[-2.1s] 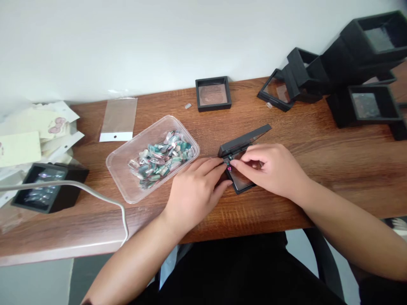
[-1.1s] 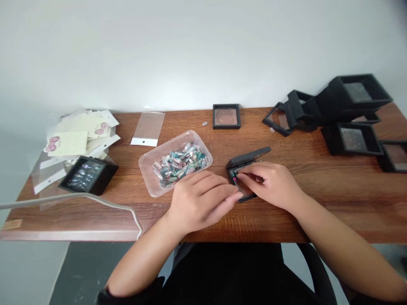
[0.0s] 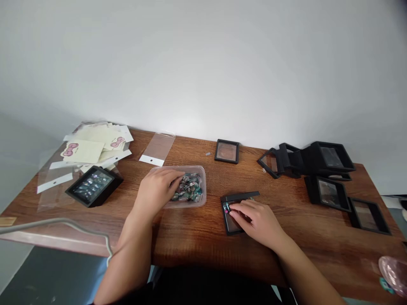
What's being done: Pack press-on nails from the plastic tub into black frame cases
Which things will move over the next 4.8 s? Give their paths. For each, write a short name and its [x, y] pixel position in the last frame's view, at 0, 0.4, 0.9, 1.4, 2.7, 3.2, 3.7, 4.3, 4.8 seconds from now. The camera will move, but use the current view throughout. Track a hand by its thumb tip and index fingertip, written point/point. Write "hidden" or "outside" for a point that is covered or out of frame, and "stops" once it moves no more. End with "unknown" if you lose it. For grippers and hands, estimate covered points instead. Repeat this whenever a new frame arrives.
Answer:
left hand: [180, 178]/[184, 176] [176, 178]/[179, 176] [183, 181]/[184, 176] [188, 182]/[189, 174] [188, 186]/[188, 184] [186, 185]/[192, 182] [200, 197]/[208, 190] [199, 197]/[201, 196] [200, 198]/[206, 196]

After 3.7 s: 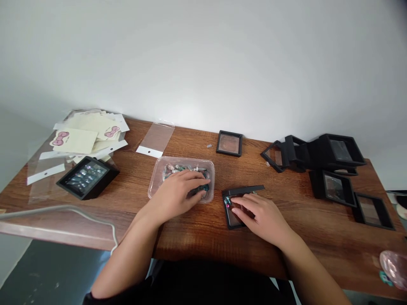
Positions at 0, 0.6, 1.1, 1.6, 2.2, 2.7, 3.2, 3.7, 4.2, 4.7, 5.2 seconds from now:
glossy teal press-on nail: hidden hidden hidden [206, 186] [230, 230] [243, 240] [242, 232] [244, 207] [239, 201] stops
left hand: [200, 191]/[209, 184] [199, 190]/[201, 189] [200, 191]/[206, 190] [204, 188]/[202, 188] [232, 235]/[227, 236] [246, 255]/[241, 253] [242, 243]/[240, 241] [228, 230]/[225, 224] [238, 246]/[238, 239] [236, 243]/[236, 236] [212, 217]/[219, 213]
right hand: [237, 208]/[231, 203] [236, 211]/[231, 203] [237, 210]/[231, 202] [237, 210]/[231, 203] [243, 219]/[237, 212] [239, 254]/[237, 233] [242, 237]/[240, 226] [243, 214]/[242, 206] [239, 206]/[237, 197] [241, 204]/[238, 198] [240, 202]/[236, 196]

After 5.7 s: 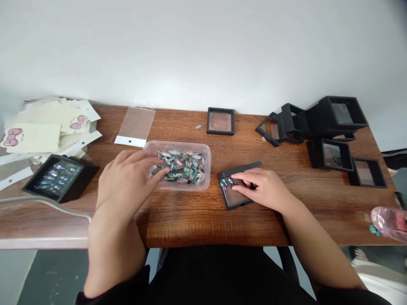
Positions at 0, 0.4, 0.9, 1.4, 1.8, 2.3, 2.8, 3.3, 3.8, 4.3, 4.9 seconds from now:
glossy teal press-on nail: hidden hidden hidden hidden hidden hidden hidden hidden [229, 219] [281, 247] [256, 203]
left hand: [166, 167]/[162, 163] [160, 167]/[162, 156] [162, 171]/[162, 155] [156, 178]/[159, 158] [165, 177]/[162, 175] [174, 181]/[181, 154] [179, 177]/[180, 173] [187, 186]/[190, 186] [220, 227]/[232, 230] [264, 253]/[273, 279] [244, 233]/[257, 220]
right hand: [235, 186]/[232, 179] [235, 186]/[233, 180] [235, 187]/[232, 179] [236, 188]/[232, 180] [236, 189]/[233, 180] [237, 190]/[232, 178] [237, 192]/[230, 177] [233, 194]/[225, 183] [232, 191]/[226, 185] [276, 227]/[253, 186] [252, 212]/[242, 195]

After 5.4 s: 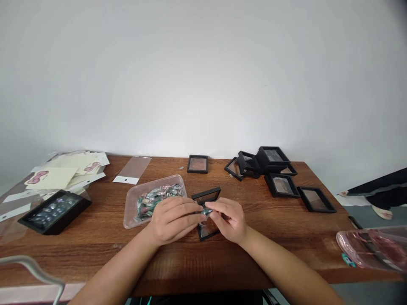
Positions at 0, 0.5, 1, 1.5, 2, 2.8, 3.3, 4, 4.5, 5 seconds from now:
glossy teal press-on nail: [207, 211] [207, 210] [209, 207] [210, 212] [212, 214] [219, 214] [214, 210] stops
left hand: [198, 221]/[203, 217] [199, 210]/[204, 209] [201, 211]/[207, 210] [202, 216]/[208, 215] [203, 218]/[207, 216] [203, 235]/[209, 233] [216, 259]/[206, 256] [217, 252]/[209, 252] [218, 252]/[208, 252] [208, 239]/[198, 240]
right hand: [212, 214]/[205, 206] [209, 215]/[206, 208] [207, 216]/[207, 210] [209, 230]/[206, 206] [208, 234]/[205, 212] [218, 226]/[215, 213] [214, 220]/[212, 208] stops

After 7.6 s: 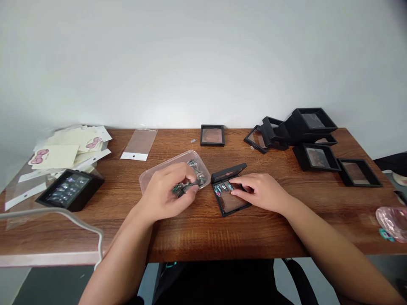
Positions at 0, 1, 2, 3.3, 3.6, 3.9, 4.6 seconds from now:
dark teal press-on nail: [195, 183] [209, 222] [241, 217] [237, 186] [236, 186] [237, 187] hidden
left hand: [193, 185]/[191, 187] [216, 237]/[203, 232] [241, 225]/[241, 221] [189, 179]/[184, 172] [186, 184]/[186, 167] [184, 181]/[187, 167] [195, 177]/[188, 173]
right hand: [234, 192]/[230, 184] [236, 189]/[233, 183] [240, 227]/[238, 207] [239, 191]/[233, 184] [238, 193]/[232, 183] [238, 193]/[233, 183] [238, 188]/[234, 183]

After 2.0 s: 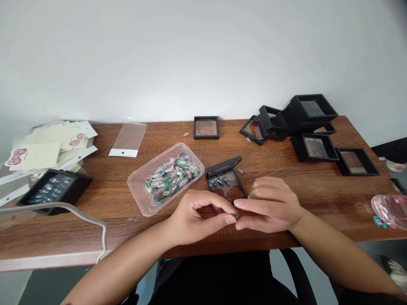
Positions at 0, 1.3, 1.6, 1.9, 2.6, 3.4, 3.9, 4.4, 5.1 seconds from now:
dark teal press-on nail: [235, 214] [232, 181] [231, 181] [232, 181] hidden hidden hidden hidden hidden
left hand: [235, 222]/[234, 218] [181, 176]/[176, 168] [178, 180]/[178, 163] [176, 178]/[179, 163] [188, 173]/[182, 168] [178, 178]/[179, 168] [175, 175]/[176, 172] [181, 174]/[179, 171] [191, 196]/[191, 193]
right hand: [234, 224]/[232, 204] [234, 185]/[228, 178] [233, 187]/[228, 177] [233, 187]/[229, 177] [233, 183]/[229, 177] stops

